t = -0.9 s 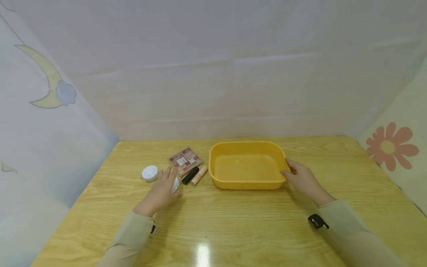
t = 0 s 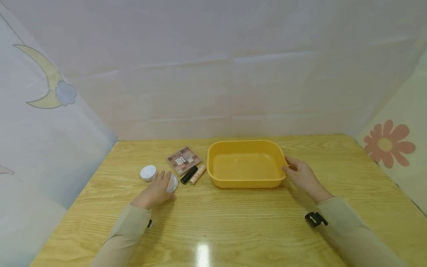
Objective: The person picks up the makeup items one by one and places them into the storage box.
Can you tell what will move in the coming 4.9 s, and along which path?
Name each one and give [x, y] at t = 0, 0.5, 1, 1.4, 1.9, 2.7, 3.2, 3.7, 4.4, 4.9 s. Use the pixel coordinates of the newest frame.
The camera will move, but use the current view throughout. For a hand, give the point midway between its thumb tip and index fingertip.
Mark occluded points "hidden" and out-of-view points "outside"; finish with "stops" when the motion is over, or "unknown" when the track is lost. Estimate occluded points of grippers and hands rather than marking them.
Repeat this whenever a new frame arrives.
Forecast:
round pink powder compact: [168, 183] [169, 184] [169, 183] [169, 183] [171, 184] [173, 181] [179, 179] [186, 178] [196, 176] [199, 174]
left hand: [176, 185] [176, 185] [176, 184] [176, 184] [178, 186] [178, 183] [184, 180] [191, 178] [203, 175] [207, 173]

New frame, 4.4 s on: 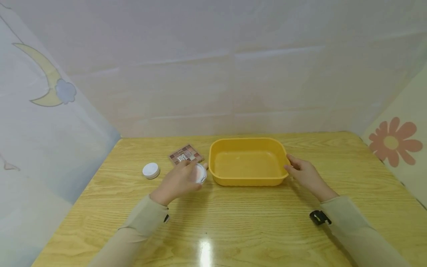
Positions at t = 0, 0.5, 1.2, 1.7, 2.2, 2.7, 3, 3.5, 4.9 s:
round pink powder compact: [197, 174] [201, 172] [200, 169] [206, 168] [212, 166] [223, 162] [225, 161] [230, 161] [242, 160]
left hand: [204, 173] [208, 171] [207, 171] [213, 170] [219, 167] [231, 167] [233, 166] [238, 165] [249, 166]

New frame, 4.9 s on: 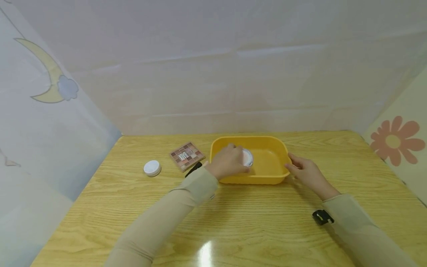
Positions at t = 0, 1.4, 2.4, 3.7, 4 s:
round pink powder compact: [244, 158] [256, 158] [262, 159] [265, 160] [265, 160]
left hand: [251, 164] [264, 164] [269, 167] [273, 166] [274, 164]

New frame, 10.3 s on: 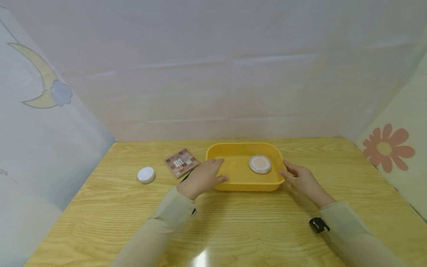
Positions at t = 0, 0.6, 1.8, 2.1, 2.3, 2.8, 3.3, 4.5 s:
left hand: [231, 170] [224, 170] [212, 173] [207, 172] [204, 172] [195, 172] [188, 172] [172, 171]

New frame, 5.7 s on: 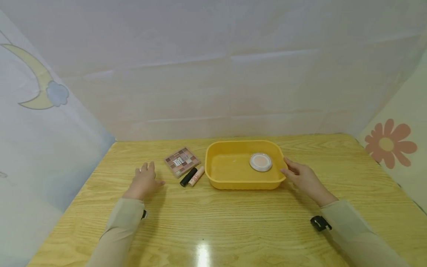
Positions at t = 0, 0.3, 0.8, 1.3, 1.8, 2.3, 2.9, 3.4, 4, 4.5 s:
small white round jar: hidden hidden [147, 174] [147, 174] [147, 173] [148, 173] [152, 170] [161, 168] [169, 167] [172, 168]
left hand: [161, 173] [160, 173] [156, 173] [155, 173] [154, 174] [154, 174] [159, 170] [168, 169] [178, 166] [180, 168]

